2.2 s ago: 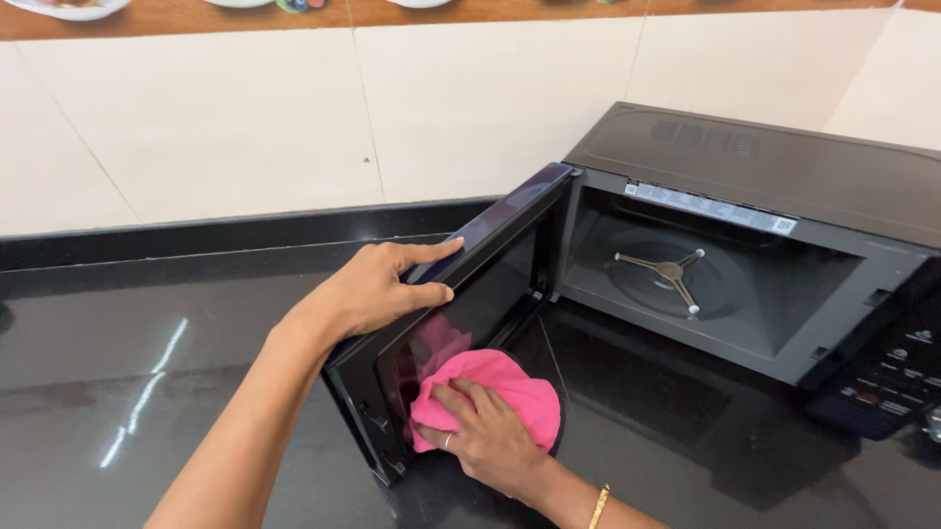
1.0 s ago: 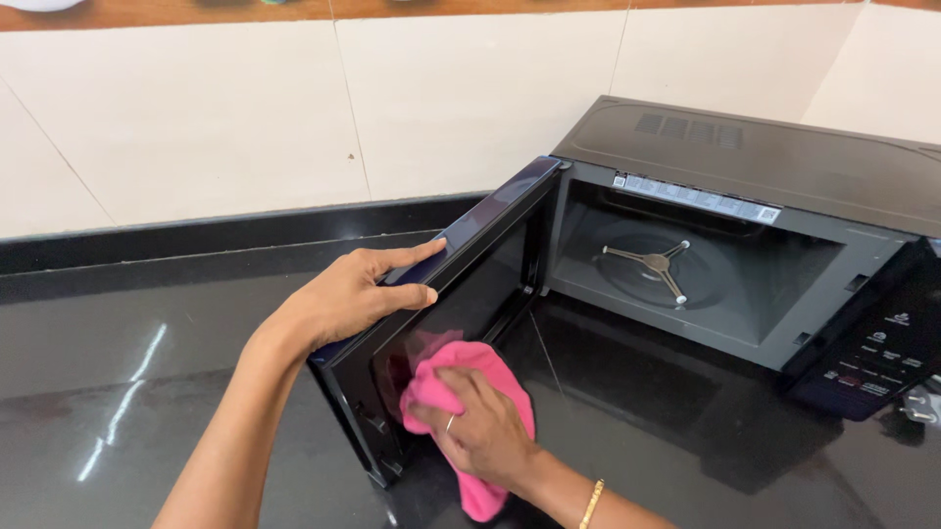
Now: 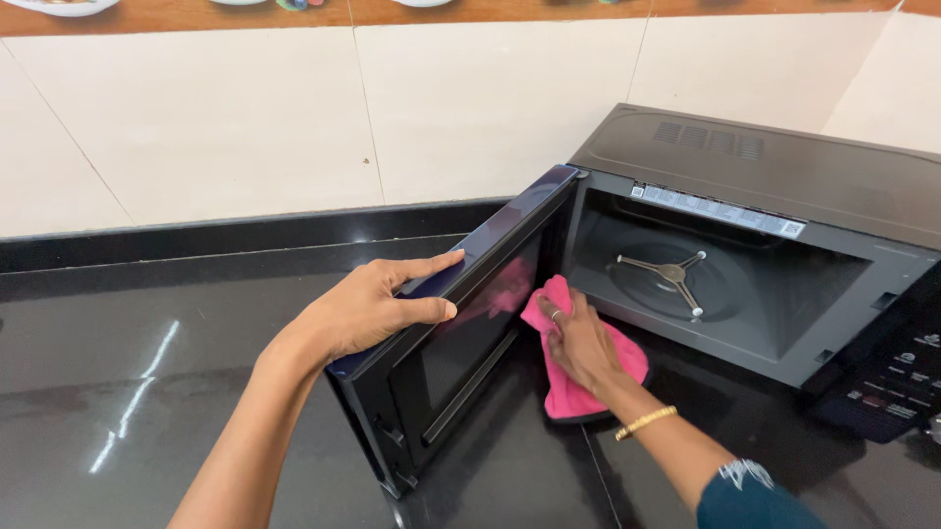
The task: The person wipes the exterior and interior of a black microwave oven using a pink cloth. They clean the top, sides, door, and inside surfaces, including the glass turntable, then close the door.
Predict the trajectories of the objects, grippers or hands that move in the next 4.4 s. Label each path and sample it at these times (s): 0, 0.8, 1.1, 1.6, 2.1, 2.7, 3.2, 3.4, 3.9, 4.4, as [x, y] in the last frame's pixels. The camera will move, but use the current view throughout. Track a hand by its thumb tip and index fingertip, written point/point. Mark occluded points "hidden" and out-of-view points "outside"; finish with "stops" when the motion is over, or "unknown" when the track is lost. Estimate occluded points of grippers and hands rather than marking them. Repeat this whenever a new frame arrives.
pink cloth: [576, 357] [584, 349] [578, 339] [561, 284] [589, 337] [545, 316] [535, 307] [537, 292] [515, 322] [451, 400]
left hand: [452, 314]/[461, 253] [462, 305]/[465, 255] [466, 304]/[467, 254] [469, 305]/[468, 254] [470, 304]/[468, 252] [458, 305]/[467, 254] stops
right hand: [555, 334]/[540, 298] [555, 339]/[534, 307] [564, 318]/[546, 280] [566, 284]/[552, 238] [557, 334]/[541, 296] [545, 282]/[562, 258] [541, 245]/[555, 242] [541, 231]/[556, 226] [512, 271]/[524, 258] [436, 368]/[442, 345]

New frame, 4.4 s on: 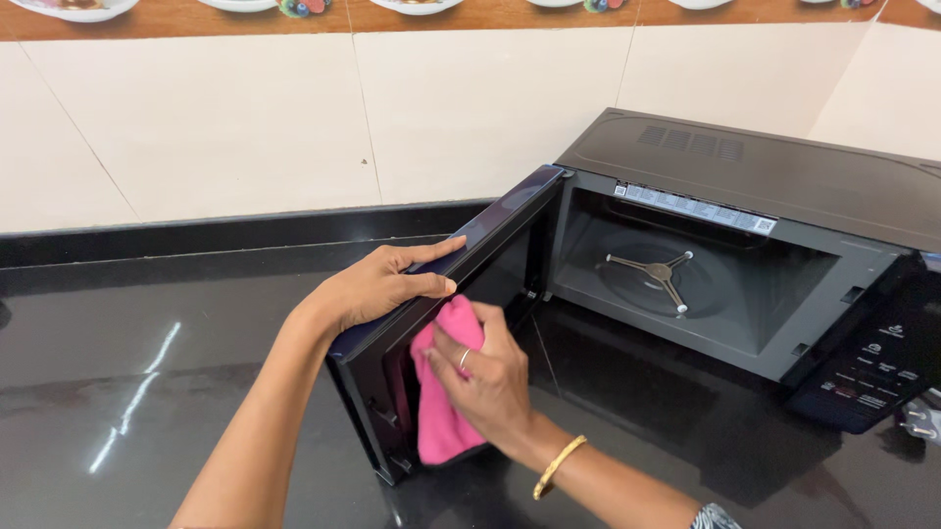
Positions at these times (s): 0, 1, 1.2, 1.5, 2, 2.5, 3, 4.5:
pink cloth: [444, 382] [489, 411] [491, 409] [488, 395] [433, 352] [490, 323] [411, 370] [430, 375]
left hand: [453, 289]/[466, 241] [450, 294]/[464, 242] [451, 292]/[465, 242] [456, 282]/[467, 244] [449, 265]/[466, 248] stops
right hand: [430, 351]/[436, 330] [436, 452]/[452, 446] [442, 449]/[462, 446] [470, 377]/[471, 361] [413, 387]/[416, 365] [473, 307]/[466, 287] [393, 413]/[378, 396] [396, 377]/[404, 363]

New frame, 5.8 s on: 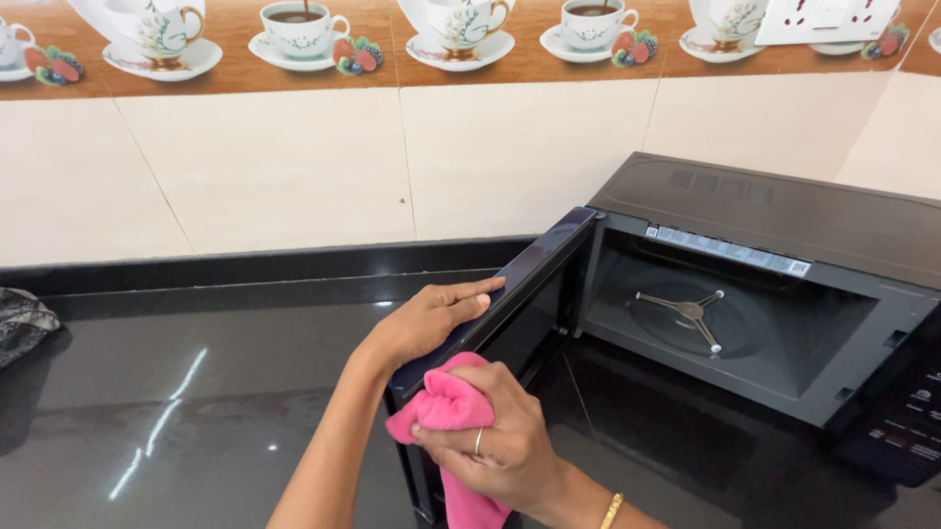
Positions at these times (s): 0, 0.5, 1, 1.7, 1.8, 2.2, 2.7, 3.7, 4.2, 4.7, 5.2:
pink cloth: [456, 423] [533, 343] [590, 282] [578, 266] [573, 273] [514, 330] [466, 396] [419, 465] [458, 520] outside [359, 528]
left hand: [486, 303]/[501, 284] [479, 303]/[495, 287] [493, 302]/[503, 290] [461, 321]/[478, 308] [460, 317]/[479, 308] [432, 288]/[477, 308] [408, 274]/[481, 313] [465, 368]/[496, 318] [474, 363]/[499, 317] stops
right hand: [422, 442]/[420, 432] [514, 310]/[519, 293] [590, 238]/[600, 225] [570, 226]/[565, 207] [560, 236]/[553, 216] [502, 303]/[491, 281] [422, 415]/[420, 380] [405, 472]/[380, 426] [415, 523]/[393, 480] outside/[395, 509] [389, 491]/[379, 444]

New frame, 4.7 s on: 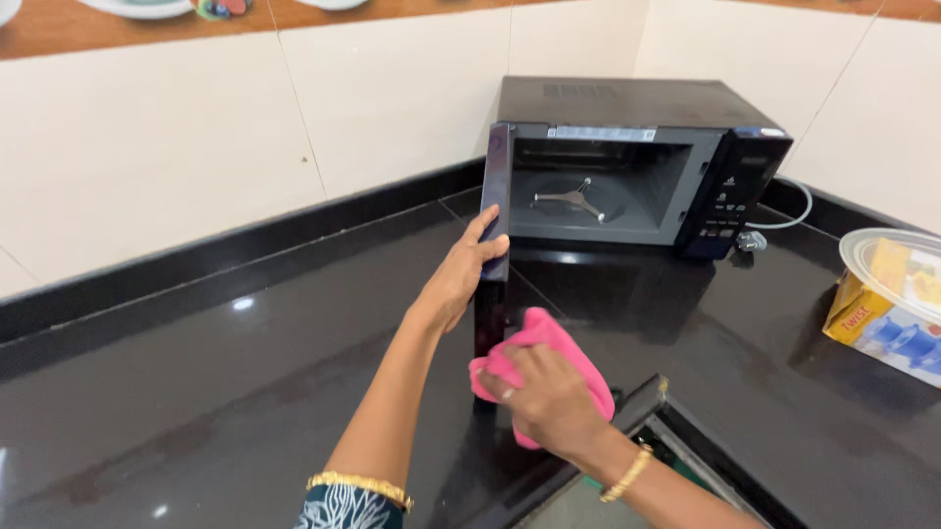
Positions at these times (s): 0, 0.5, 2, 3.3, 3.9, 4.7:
pink cloth: [541, 370] [501, 361] [514, 404] [548, 408] [571, 390] [559, 378]
left hand: [506, 240]/[497, 208] [505, 240]/[496, 209] [500, 243]/[494, 210] [488, 243]/[486, 211] stops
right hand: [507, 390]/[486, 368] [504, 334]/[500, 292] [496, 420]/[470, 385] [519, 456]/[490, 399] [536, 440]/[512, 368] [552, 386]/[536, 353]

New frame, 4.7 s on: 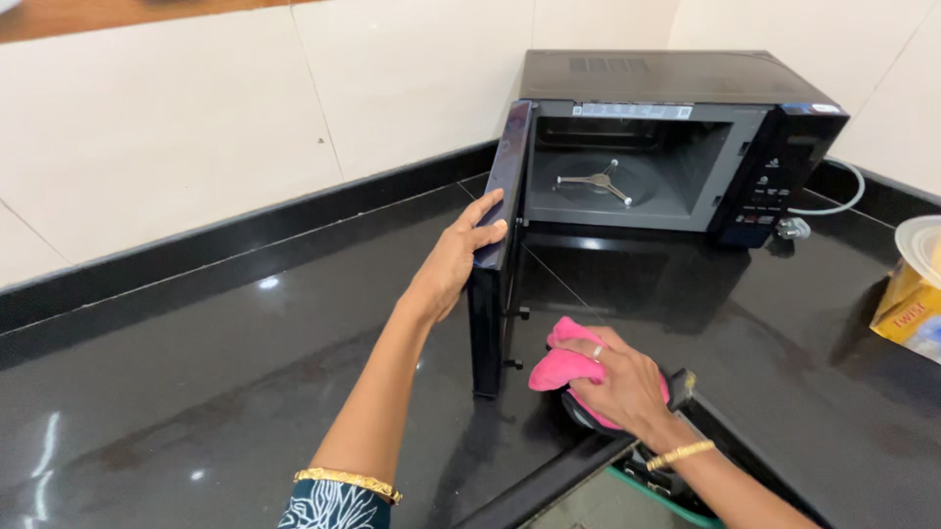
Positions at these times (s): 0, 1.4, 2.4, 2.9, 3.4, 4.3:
pink cloth: [579, 370] [556, 303] [535, 232] [511, 310] [548, 284] [550, 330]
right hand: [572, 379]/[556, 344] [559, 317]/[556, 265] [534, 246]/[574, 187] [514, 329]/[511, 275] [560, 292]/[555, 241] [538, 359]/[524, 310]

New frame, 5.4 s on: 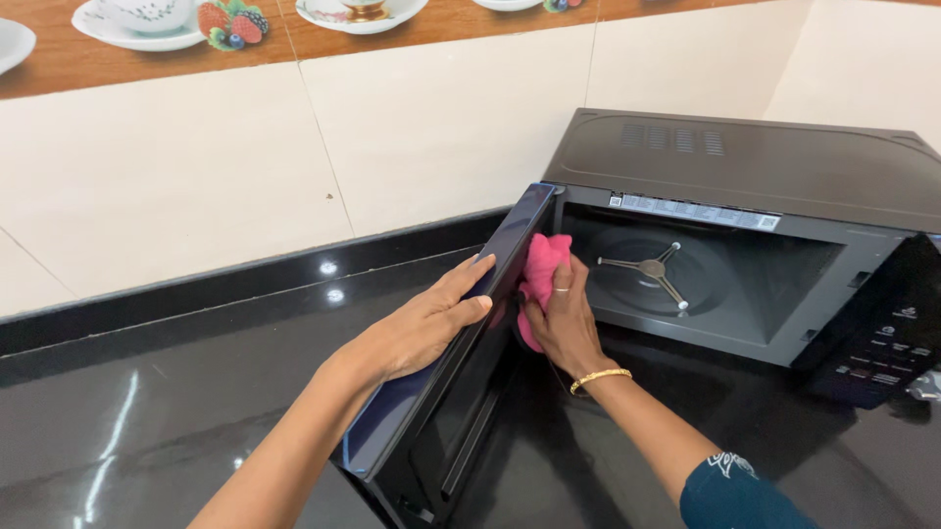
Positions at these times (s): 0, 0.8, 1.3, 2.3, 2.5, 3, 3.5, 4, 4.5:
pink cloth: [543, 282] [527, 404] [496, 451] [621, 292] [598, 294] [602, 276] [579, 279] [637, 274] [607, 275]
left hand: [487, 304]/[492, 257] [492, 299]/[491, 253] [496, 301]/[495, 249] [583, 210]/[573, 162] [584, 208]/[581, 171] [587, 202]/[584, 172] stops
right hand: [527, 299]/[556, 253] [525, 438]/[508, 389] [517, 503]/[484, 468] [606, 292]/[624, 287] [586, 299]/[595, 277] [607, 244]/[607, 228] [570, 306]/[575, 272] [644, 226]/[647, 219] [607, 226]/[617, 215]

